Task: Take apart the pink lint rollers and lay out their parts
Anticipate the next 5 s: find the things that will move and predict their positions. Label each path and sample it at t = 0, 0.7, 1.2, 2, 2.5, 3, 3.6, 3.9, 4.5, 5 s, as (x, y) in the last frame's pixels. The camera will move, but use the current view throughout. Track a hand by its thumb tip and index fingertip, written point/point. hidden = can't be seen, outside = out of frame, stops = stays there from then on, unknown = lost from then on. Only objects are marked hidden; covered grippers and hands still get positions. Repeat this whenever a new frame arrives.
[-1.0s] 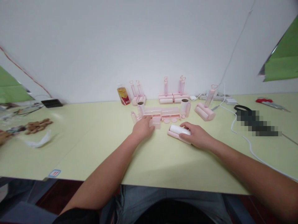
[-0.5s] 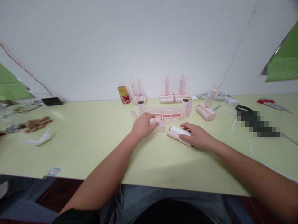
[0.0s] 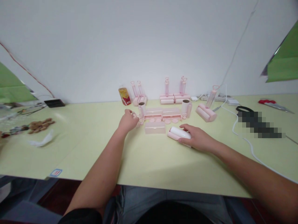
pink lint roller head with white roll: (180, 135) (185, 124) (184, 127) (183, 133) (183, 133) (182, 134) (184, 132) (184, 132) (184, 131) (200, 134)
clear pink handle tube: (135, 116) (167, 131) (170, 132) (169, 135) (168, 135) (168, 135) (170, 133) (176, 138) (178, 144) (180, 142)
pink handle cap with heart loop: (141, 121) (141, 121) (141, 121) (141, 121) (141, 121) (141, 121) (141, 121) (141, 121) (140, 120) (165, 128)
left hand: (137, 118)/(132, 113) (172, 138)/(172, 131) (174, 137)/(177, 133) (175, 139)/(176, 132) (174, 139)/(175, 134) (174, 139)/(175, 132) (174, 137)/(172, 131) (180, 146)/(183, 138) (142, 121)/(138, 121) (164, 131)/(159, 129)
right hand: (181, 140)/(180, 128) (185, 125)/(182, 122) (184, 130)/(181, 124) (180, 140)/(178, 129) (179, 140)/(178, 130) (178, 139)/(176, 130) (180, 136)/(181, 120) (180, 142)/(175, 132) (183, 146)/(179, 146) (180, 142)/(183, 145)

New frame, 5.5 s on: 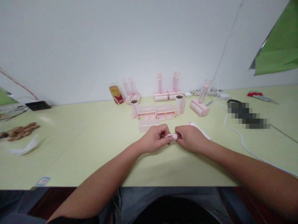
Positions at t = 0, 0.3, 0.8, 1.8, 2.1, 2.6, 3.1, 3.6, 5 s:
pink lint roller head with white roll: (200, 131) (201, 131) (203, 132) (203, 134) (201, 132) (192, 130) (181, 127) (170, 122) (168, 127)
translucent pink roller cover: (149, 126) (149, 126) (149, 126) (149, 126) (149, 126) (153, 123) (157, 123) (158, 123) (161, 128)
clear pink handle tube: (178, 136) (179, 135) (178, 138) hidden hidden hidden (195, 115) (189, 118) (184, 122)
pink handle cap with heart loop: (173, 136) (175, 135) (175, 138) (175, 143) (175, 140) (180, 128) (208, 106) (207, 114) (200, 117)
left hand: (175, 139)/(168, 139) (176, 138)/(169, 139) (177, 142)/(170, 144) (176, 146)/(170, 147) (175, 143)/(170, 144) (160, 130)/(159, 119) (159, 120)/(158, 115) (160, 121)/(161, 115) (167, 127)/(168, 121)
right hand: (177, 137)/(179, 138) (177, 137)/(180, 137) (179, 139)/(180, 140) (177, 143)/(179, 142) (177, 140)/(178, 140) (177, 129)/(181, 131) (194, 107)/(192, 115) (193, 110)/(189, 115) (185, 116)/(181, 120)

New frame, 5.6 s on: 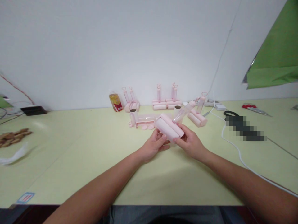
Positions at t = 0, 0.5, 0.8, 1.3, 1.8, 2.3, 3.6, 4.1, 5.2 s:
pink lint roller head with white roll: (169, 127) (200, 109) (195, 115) (191, 117) (189, 119) (189, 118) (186, 114) stops
translucent pink roller cover: (166, 133) (196, 113) (193, 118) (189, 120) (187, 121) (188, 121) (185, 117) (185, 117) hidden
clear pink handle tube: (184, 113) (213, 93) (203, 100) (197, 104) (192, 106) (192, 105) (188, 101) stops
pink handle cap with heart loop: (194, 103) (226, 82) (208, 90) (201, 94) (194, 97) (194, 97) (190, 93) stops
left hand: (166, 136)/(167, 129) (169, 141)/(168, 135) (169, 143)/(168, 136) (171, 145)/(170, 141) (172, 148)/(171, 145) (172, 149)/(171, 147) (172, 152)/(171, 149) stops
right hand: (174, 139)/(174, 124) (201, 115)/(206, 106) (197, 119)/(201, 113) (192, 123)/(197, 116) (190, 124)/(196, 120) (190, 122)/(198, 112) (184, 118)/(192, 112) (185, 118)/(193, 113) (177, 120)/(175, 110)

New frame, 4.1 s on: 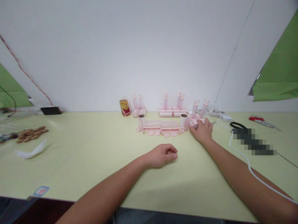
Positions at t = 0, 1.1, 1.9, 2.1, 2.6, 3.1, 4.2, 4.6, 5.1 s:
white adhesive paper roll: (183, 121) (183, 121) (183, 122) (183, 121) (183, 120) (184, 116) (160, 141) (167, 148) (164, 147)
left hand: (179, 157)/(177, 155) (179, 158)/(178, 156) (180, 158)/(178, 156) (180, 157)/(178, 156) (180, 157)/(178, 156) (180, 158)/(178, 156) (164, 135)/(155, 123) (173, 147)/(166, 128) (172, 145)/(166, 134)
right hand: (192, 126)/(199, 121) (184, 128)/(182, 117) (184, 126)/(179, 122) (184, 125)/(179, 120) (187, 125)/(180, 118) (190, 119)/(185, 113) (176, 140)/(173, 132) (174, 142)/(174, 139) (175, 135)/(175, 132)

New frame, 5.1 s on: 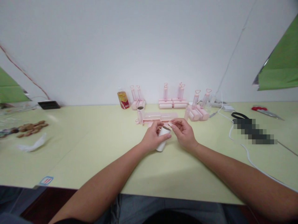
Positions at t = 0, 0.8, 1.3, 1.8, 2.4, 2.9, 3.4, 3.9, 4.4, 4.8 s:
white adhesive paper roll: (162, 139) (161, 132) (160, 132) (158, 131) (158, 127) (157, 125) (157, 127) (159, 127) (164, 131) (164, 129)
round pink roll end cap: (170, 124) (165, 125) (164, 126) (153, 121) (151, 122) hidden hidden hidden hidden hidden
round pink roll end cap: (166, 126) (166, 126) (166, 126) (166, 126) (170, 130) (172, 132) (171, 125) (170, 126) (170, 124) (170, 122)
left hand: (171, 136)/(164, 126) (169, 133)/(164, 121) (168, 133)/(162, 119) (161, 123)/(154, 121) (152, 117)/(148, 121) (150, 121)/(150, 121) (152, 122)/(153, 122) (154, 123)/(155, 123) (170, 137)/(169, 131) (168, 136)/(167, 130)
right hand: (174, 126)/(174, 124) (168, 135)/(166, 123) (167, 138)/(162, 125) (167, 137)/(165, 126) (168, 136)/(171, 132) (171, 137)/(173, 135) (171, 127)/(174, 130) (169, 129)/(170, 125) (172, 128)/(171, 122) (168, 134)/(170, 115)

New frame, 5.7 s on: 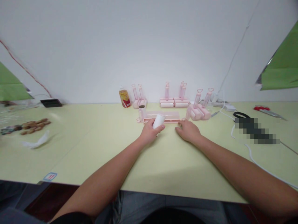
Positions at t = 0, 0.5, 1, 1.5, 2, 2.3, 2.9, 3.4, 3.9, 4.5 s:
white adhesive paper roll: (158, 123) (157, 124) (158, 127) (163, 131) (165, 133) (163, 131) (166, 133) (167, 133) (165, 132) (163, 133)
round pink roll end cap: (161, 115) (157, 114) (159, 115) (165, 121) (167, 123) (169, 124) hidden hidden hidden hidden
pink roller holder frame: (172, 121) (174, 136) (173, 139) (170, 141) (172, 141) (169, 139) (169, 137) (172, 137) (172, 136) (169, 137)
left hand: (165, 126)/(162, 123) (162, 122)/(154, 112) (161, 123)/(159, 117) (167, 129)/(165, 121) (169, 132)/(168, 122) (167, 136)/(169, 121) (169, 139)/(175, 128) (173, 135)/(173, 133) (172, 137)/(168, 134) (169, 139)/(165, 134)
right hand: (177, 127)/(179, 125) (178, 125)/(176, 123) (175, 127)/(175, 127) (171, 126)/(172, 131) (172, 124)/(173, 132) (171, 127)/(171, 132) (172, 126)/(167, 133) (169, 135)/(167, 137) (168, 135)/(168, 138) (167, 136)/(171, 138)

